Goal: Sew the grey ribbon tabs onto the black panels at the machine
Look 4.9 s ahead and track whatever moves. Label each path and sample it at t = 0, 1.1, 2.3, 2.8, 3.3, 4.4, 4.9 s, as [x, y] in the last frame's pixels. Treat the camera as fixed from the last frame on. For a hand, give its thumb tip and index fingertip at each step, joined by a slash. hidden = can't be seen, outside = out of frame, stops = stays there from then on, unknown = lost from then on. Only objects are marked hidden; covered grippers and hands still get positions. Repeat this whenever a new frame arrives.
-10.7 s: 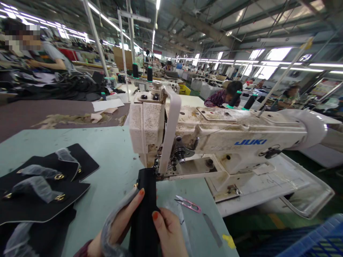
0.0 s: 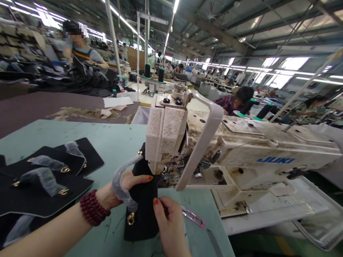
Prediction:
black panel with grey wrapped handle: [142, 196] [142, 196] [148, 197] [148, 194] [148, 194] [137, 189] [139, 196]
sewing machine handwheel: [335, 141] hidden outside stops
left hand: [153, 178]/[158, 170] [154, 175]/[157, 172] [154, 213]/[152, 189] [153, 208]/[154, 185] unknown

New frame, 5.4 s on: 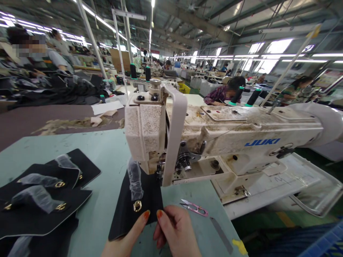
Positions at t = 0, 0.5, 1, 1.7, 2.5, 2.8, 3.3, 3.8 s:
black panel with grey wrapped handle: [137, 200] [138, 186] [133, 177] [129, 171] [117, 187] [131, 193] [123, 197] [109, 209]
left hand: [146, 215]/[141, 205] [146, 196]/[143, 189] [146, 188]/[141, 179] [148, 181]/[146, 180] [150, 188]/[150, 187] [146, 219]/[145, 208] [138, 199]/[147, 174] [144, 201]/[147, 179]
right hand: [159, 207]/[158, 225] [156, 194]/[155, 210] [156, 183]/[153, 197] [158, 184]/[152, 194] [165, 206]/[158, 219] [198, 200]/[191, 211] [154, 186]/[153, 203] [156, 185]/[159, 199]

